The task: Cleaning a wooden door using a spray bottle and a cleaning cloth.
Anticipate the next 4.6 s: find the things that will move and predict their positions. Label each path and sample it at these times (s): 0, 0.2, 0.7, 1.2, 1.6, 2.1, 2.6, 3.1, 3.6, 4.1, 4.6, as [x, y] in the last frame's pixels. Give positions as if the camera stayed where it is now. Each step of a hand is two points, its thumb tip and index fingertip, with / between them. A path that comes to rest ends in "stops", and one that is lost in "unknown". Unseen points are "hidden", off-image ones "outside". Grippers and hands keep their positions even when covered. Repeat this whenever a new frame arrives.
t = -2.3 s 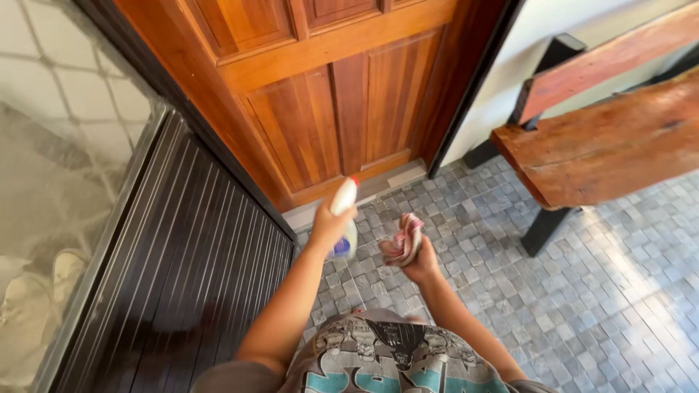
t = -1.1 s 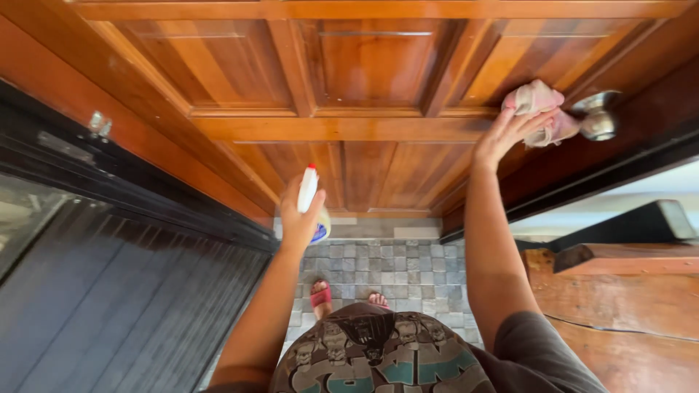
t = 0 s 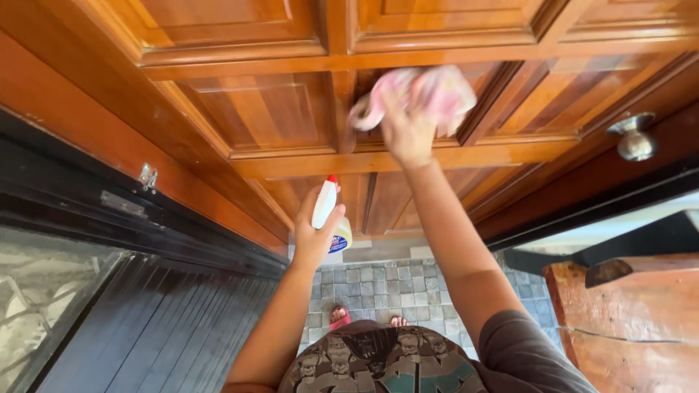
white spray bottle with red nozzle: [331, 218] [326, 222] [261, 215] [232, 231] [220, 242] [216, 241] [241, 232] [287, 212] [355, 193] [391, 178] [401, 175]
pink cleaning cloth: [417, 97] [409, 112] [315, 114] [225, 130] [94, 39] [196, 86] [216, 87] [337, 137] [460, 127] [485, 120] [529, 72]
left hand: [341, 207]/[334, 188] [336, 210]/[328, 190] [265, 196]/[251, 180] [232, 212]/[211, 194] [219, 223]/[201, 206] [219, 223]/[206, 204] [250, 215]/[241, 198] [299, 197]/[293, 176] [369, 181]/[364, 161] [404, 167]/[402, 145] [416, 164]/[414, 144]
right hand: [381, 111]/[373, 92] [381, 126]/[371, 104] [313, 140]/[289, 127] [235, 129]/[214, 128] [121, 88]/[59, 65] [205, 109]/[177, 79] [221, 104]/[198, 85] [346, 150]/[336, 135] [456, 135]/[454, 140] [468, 125]/[487, 108] [455, 107]/[532, 61]

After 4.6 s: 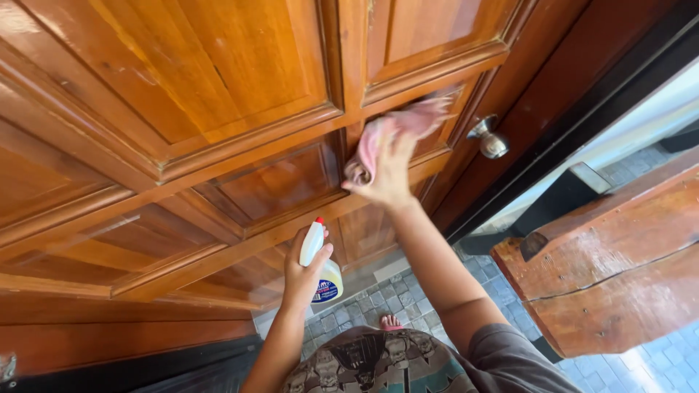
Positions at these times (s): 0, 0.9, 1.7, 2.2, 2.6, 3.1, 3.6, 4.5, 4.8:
white spray bottle with red nozzle: [320, 262] [372, 241] [458, 110] [391, 146] [335, 156] [319, 187] [330, 194] [249, 225] [206, 249]
pink cleaning cloth: [393, 133] [502, 102] outside outside outside outside outside outside outside
left hand: [330, 247]/[322, 226] [384, 225]/[379, 204] [489, 93]/[483, 67] [413, 123]/[403, 98] [350, 149]/[341, 128] [334, 180]/[323, 157] [345, 180]/[334, 161] [253, 200]/[239, 184] [212, 220]/[200, 200]
right hand: [344, 182]/[391, 124] [484, 100]/[529, 83] outside outside outside outside outside [86, 38]/outside outside

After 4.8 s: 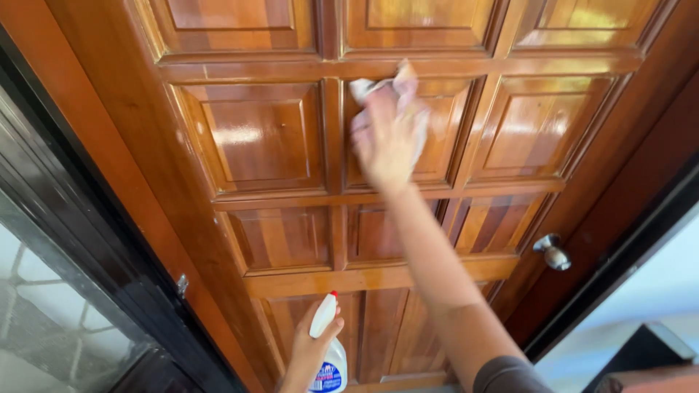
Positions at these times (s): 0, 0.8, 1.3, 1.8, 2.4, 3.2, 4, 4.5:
white spray bottle with red nozzle: [327, 344] [281, 225] [236, 286] [212, 329] [209, 343] [270, 331] [464, 201] [505, 150]
pink cleaning cloth: [389, 109] [360, 121] [250, 160] [167, 138] [214, 248] [339, 210] [547, 178] [634, 53]
left hand: [341, 320]/[334, 299] [290, 193]/[284, 176] [247, 265]/[243, 241] [222, 303]/[220, 277] [222, 320]/[218, 295] [284, 311]/[280, 287] [521, 186]/[511, 153] [568, 120]/[556, 96]
right hand: [362, 132]/[375, 98] [327, 141]/[337, 107] [236, 186]/[218, 155] [166, 148]/[141, 111] [211, 265]/[203, 243] [340, 220]/[323, 204] [568, 174]/[576, 156] [664, 46]/outside

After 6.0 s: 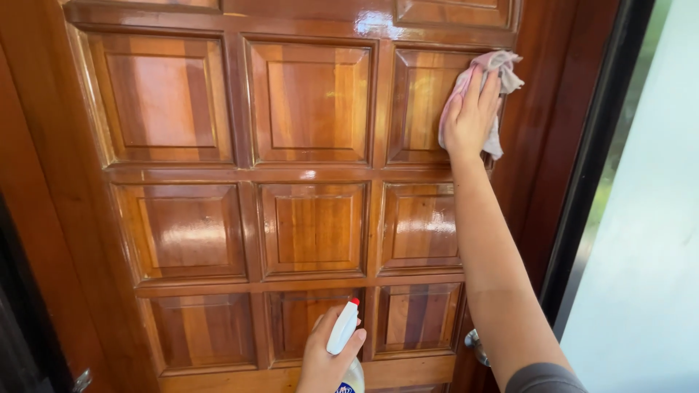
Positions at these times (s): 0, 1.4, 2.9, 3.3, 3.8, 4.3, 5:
white spray bottle with red nozzle: [346, 349] [341, 380] [231, 353] [217, 342] [234, 353] [261, 334] [330, 332]
pink cleaning cloth: [478, 98] [429, 168] [232, 82] [147, 79] [271, 66] [201, 95] [412, 116]
left hand: [361, 332]/[352, 309] [359, 361]/[354, 339] [247, 350]/[245, 326] [230, 341]/[231, 320] [249, 350]/[250, 329] [277, 338]/[269, 317] [347, 340]/[337, 316]
right hand: [458, 94]/[477, 66] [411, 173]/[417, 148] [180, 20]/outside [141, 1]/outside [251, 20]/outside [210, 23]/outside [429, 50]/[444, 10]

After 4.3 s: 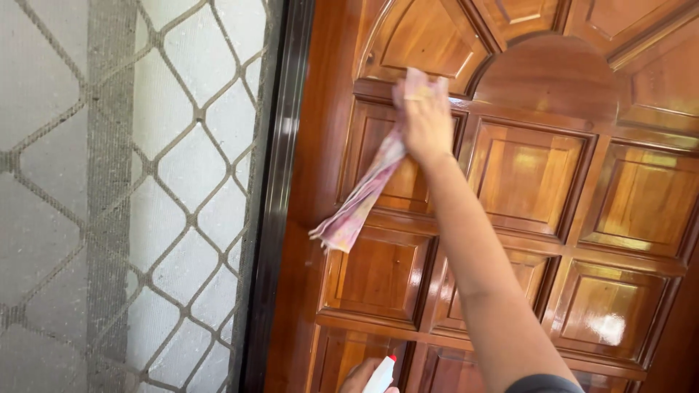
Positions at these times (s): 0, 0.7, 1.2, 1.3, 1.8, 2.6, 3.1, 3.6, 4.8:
white spray bottle with red nozzle: [379, 378] outside outside outside outside outside outside outside outside
pink cleaning cloth: [382, 158] [570, 202] [640, 216] [660, 215] [598, 195] [691, 267] [653, 265] [595, 221] [368, 191]
left hand: [397, 387]/[385, 363] outside/[454, 382] outside/[493, 389] outside/[498, 388] outside outside outside outside outside/[364, 385]
right hand: [405, 107]/[401, 75] [600, 147]/[625, 116] [680, 145]/[698, 126] outside [607, 138]/[618, 111] outside [672, 210]/outside [600, 161]/[624, 134] [337, 137]/[344, 108]

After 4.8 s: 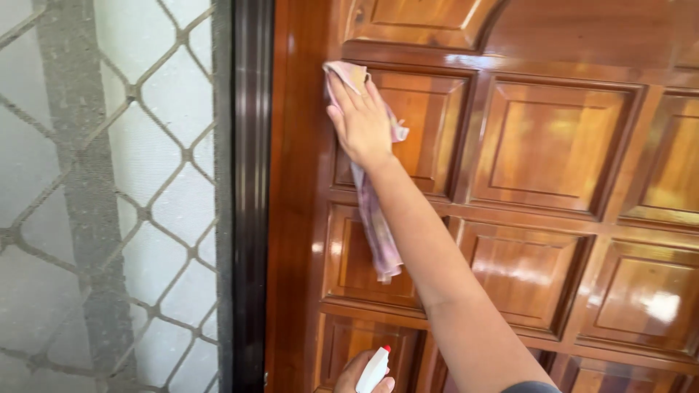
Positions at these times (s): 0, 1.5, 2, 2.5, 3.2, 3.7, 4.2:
white spray bottle with red nozzle: [374, 372] outside outside outside outside outside outside
pink cleaning cloth: [367, 164] [422, 242] [421, 267] [563, 290] outside outside outside
left hand: [390, 374]/[380, 355] outside/[388, 389] outside outside outside outside outside
right hand: [329, 108]/[333, 74] [405, 205]/[417, 184] [432, 232]/[431, 199] [574, 247]/[580, 221] outside outside [683, 358]/outside

